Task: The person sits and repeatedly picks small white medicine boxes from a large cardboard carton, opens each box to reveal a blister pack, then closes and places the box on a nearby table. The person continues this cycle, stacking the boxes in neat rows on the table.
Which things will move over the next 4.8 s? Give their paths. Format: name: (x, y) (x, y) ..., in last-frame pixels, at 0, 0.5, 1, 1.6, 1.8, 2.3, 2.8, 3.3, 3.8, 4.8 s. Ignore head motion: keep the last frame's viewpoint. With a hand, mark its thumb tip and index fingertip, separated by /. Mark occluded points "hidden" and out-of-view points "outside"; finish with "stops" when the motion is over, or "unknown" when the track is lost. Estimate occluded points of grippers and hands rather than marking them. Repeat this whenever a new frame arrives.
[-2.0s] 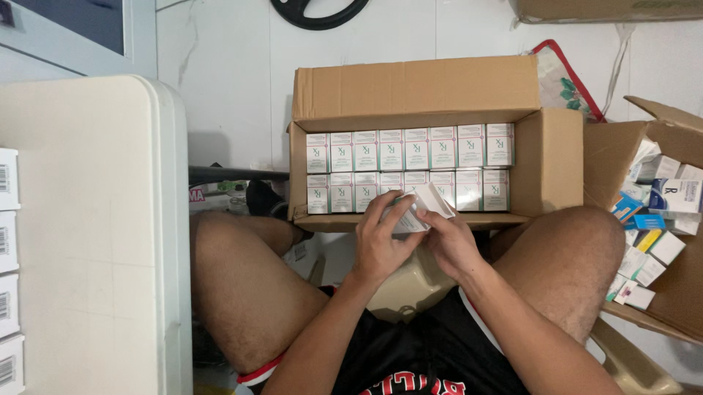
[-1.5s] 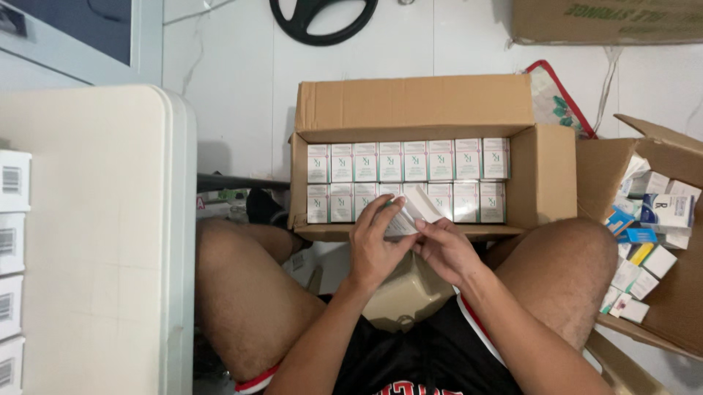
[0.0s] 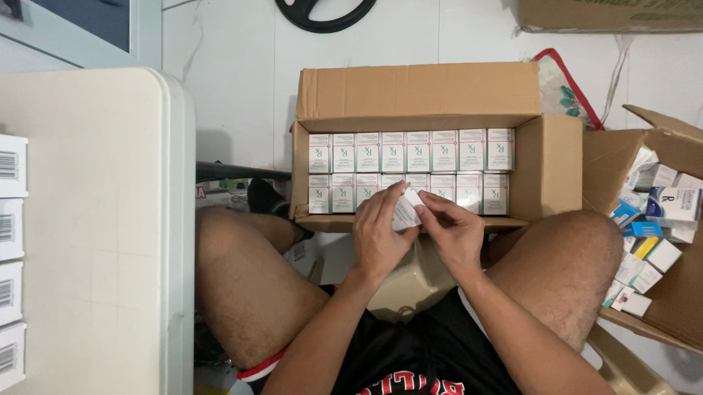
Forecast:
small white Rx medicine box: (403, 211) (405, 213) (405, 242) (139, 245) (34, 217) outside outside hidden hidden hidden
small white Rx medicine box: hidden hidden hidden hidden hidden hidden hidden (384, 196) (382, 192) (384, 149)
left hand: (413, 222)/(402, 182) (417, 228)/(403, 186) (390, 207)/(390, 199) outside outside outside (230, 114)/(188, 91) (406, 222)/(390, 196) (370, 204)/(352, 195) (390, 161)/(378, 141)
right hand: (420, 210)/(422, 196) (422, 215)/(422, 195) (427, 205)/(415, 197) (169, 329)/(102, 297) (77, 311)/outside unknown

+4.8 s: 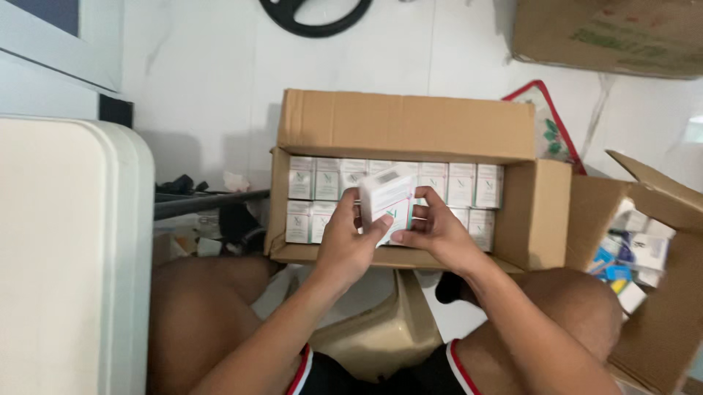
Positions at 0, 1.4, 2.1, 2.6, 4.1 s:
small white Rx medicine box: (389, 204) (392, 209) (396, 221) (388, 211) (393, 217)
left hand: (392, 212)/(377, 185) (398, 244)/(395, 185) (382, 246)/(391, 197) (379, 239)/(388, 183) (388, 248)/(394, 190)
right hand: (400, 230)/(407, 190) (422, 225)/(403, 184) (408, 226)/(407, 192) (407, 244)/(406, 227) (402, 245)/(409, 193)

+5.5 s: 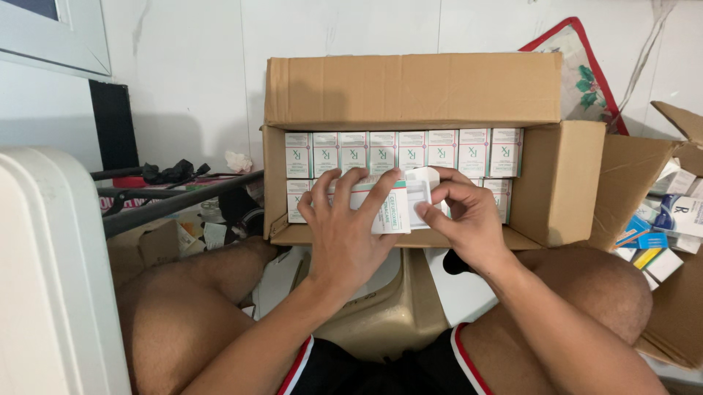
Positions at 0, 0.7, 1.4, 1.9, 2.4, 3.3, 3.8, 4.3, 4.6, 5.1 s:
small white Rx medicine box: (377, 205) (378, 212) (379, 211) (387, 213) (390, 211) (392, 215) (390, 216) (391, 217) (396, 232) (393, 237)
left hand: (393, 231)/(395, 173) (401, 238)/(422, 192) (401, 231)/(425, 191) (396, 234)/(418, 198) (419, 246)/(383, 167) (416, 240)/(392, 192) (418, 242)/(392, 177) (419, 244)/(398, 184) (414, 228)/(398, 185) (408, 223)/(388, 193)
right hand: (420, 209)/(423, 210) (439, 193)/(440, 201) (456, 193)/(455, 185) (420, 207)/(423, 167) (431, 198)/(437, 170) (411, 230)/(420, 189) (404, 227)/(412, 206) (413, 216)/(415, 206) (425, 204)/(427, 191) (417, 203)/(419, 195)

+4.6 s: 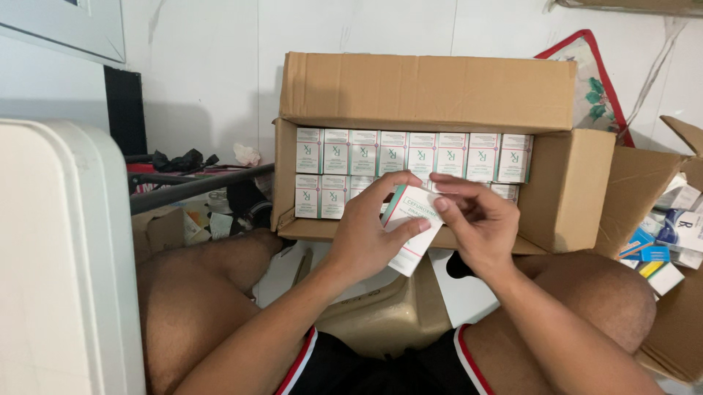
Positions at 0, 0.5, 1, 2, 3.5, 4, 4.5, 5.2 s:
small white Rx medicine box: (410, 227) (406, 233) (391, 222) outside hidden hidden hidden hidden
small white Rx medicine box: hidden hidden hidden hidden hidden hidden (360, 215) (408, 238)
left hand: (429, 223)/(414, 181) (422, 218)/(404, 188) (387, 196)/(378, 183) outside (338, 192)/(346, 189) (277, 183)/(288, 183) (311, 216)/(318, 212) (401, 277)/(360, 202)
right hand: (439, 202)/(441, 189) (430, 201)/(432, 194) (409, 289)/(421, 172) outside (398, 215)/(405, 199) (336, 215)/(344, 203) (349, 241)/(354, 209) (426, 235)/(439, 217)

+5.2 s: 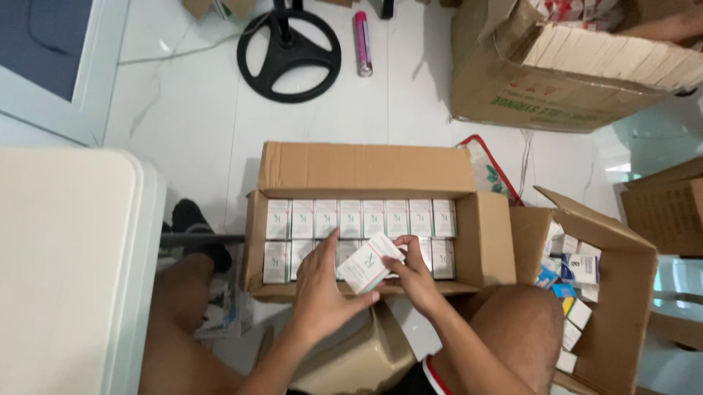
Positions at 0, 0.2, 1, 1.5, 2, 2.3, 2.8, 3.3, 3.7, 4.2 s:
small white Rx medicine box: (370, 263) (358, 259) (342, 260) (339, 264) (352, 247) (344, 249) (351, 253) (366, 263) (347, 248) (342, 255)
left hand: (369, 291)/(331, 230) (357, 284)/(340, 231) (345, 283)/(347, 235) (351, 281)/(352, 239) (347, 266)/(320, 219) (350, 271)/(317, 222) (355, 267)/(343, 237) (379, 296)/(352, 245) (363, 278)/(340, 219) (355, 281)/(340, 232)
right hand: (385, 258)/(393, 244) (380, 253)/(385, 245) (365, 266)/(374, 254) (368, 269)/(377, 259) (383, 255)/(387, 240) (375, 262)/(376, 214) (356, 285)/(354, 242) (363, 271)/(363, 226) (373, 258)/(361, 226) (378, 259)/(369, 225)

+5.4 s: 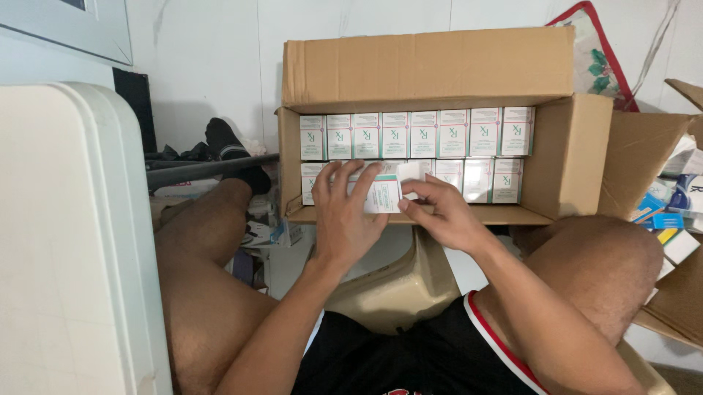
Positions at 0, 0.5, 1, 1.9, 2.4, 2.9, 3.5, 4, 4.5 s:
small white Rx medicine box: (371, 193) (378, 192) (380, 199) (380, 199) (383, 203) (381, 206) (382, 206) stops
left hand: (386, 212)/(378, 168) (384, 208)/(368, 168) (392, 210)/(367, 173) (395, 217)/(368, 170) (393, 222)/(390, 174) (393, 224)/(386, 174) (394, 225)/(385, 175) (395, 224)/(389, 179) (396, 223)/(389, 180)
right hand: (406, 207)/(402, 202) (426, 187)/(419, 196) (429, 183)/(425, 184) (409, 212)/(411, 205) (415, 196)/(415, 196) (438, 180)/(434, 192) (421, 188)/(429, 174) (420, 183)/(427, 182) (419, 183)/(420, 182)

